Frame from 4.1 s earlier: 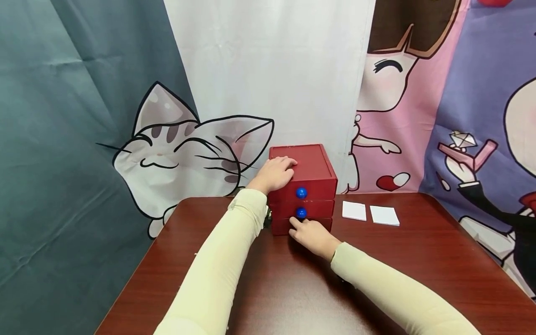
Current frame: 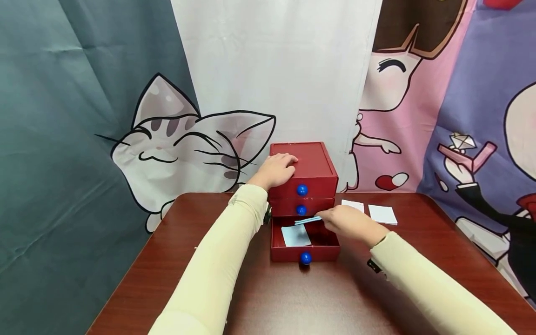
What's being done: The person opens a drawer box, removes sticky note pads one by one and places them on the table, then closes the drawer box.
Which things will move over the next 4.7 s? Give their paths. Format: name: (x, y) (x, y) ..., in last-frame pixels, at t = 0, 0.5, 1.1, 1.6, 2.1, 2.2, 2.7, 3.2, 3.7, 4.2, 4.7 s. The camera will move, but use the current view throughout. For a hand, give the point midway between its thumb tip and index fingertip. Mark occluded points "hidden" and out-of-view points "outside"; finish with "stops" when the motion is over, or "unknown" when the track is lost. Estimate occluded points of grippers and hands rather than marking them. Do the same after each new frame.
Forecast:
light blue sticky note pad: (309, 220) (349, 204) (352, 224) (353, 230) stops
light blue sticky note pad: (296, 236) (296, 236) (296, 236) (296, 236) (296, 236) (296, 236) (294, 236) (294, 235) (296, 232) (322, 223) (364, 215)
right hand: (324, 225) (360, 208) (359, 230) (352, 240) (326, 224) (313, 229) (293, 242) (293, 242) (303, 237) (329, 223) (374, 216)

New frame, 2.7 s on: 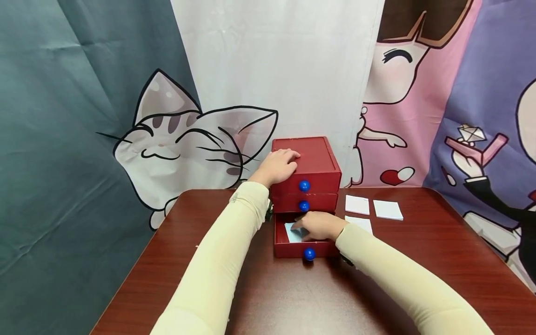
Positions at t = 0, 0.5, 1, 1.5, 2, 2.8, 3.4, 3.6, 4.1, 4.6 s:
light blue sticky note pad: (296, 233) (297, 232) (299, 229) (325, 220) (368, 212) (390, 234) (392, 233) (391, 232) (394, 233) (397, 234)
right hand: (297, 238) (297, 239) (306, 233) (333, 220) (379, 212) (396, 244) (392, 243) (393, 243) (362, 228) (311, 263)

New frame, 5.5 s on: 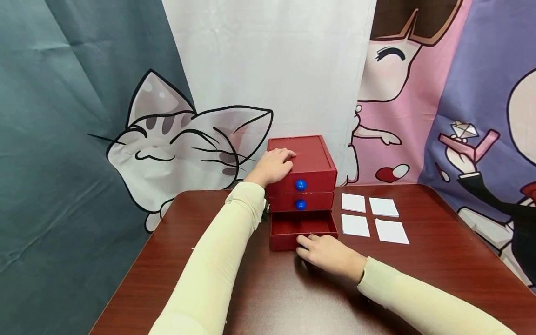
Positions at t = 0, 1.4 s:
red drawer with blue knob: (303, 233) (301, 218)
right hand: (305, 252) (302, 231)

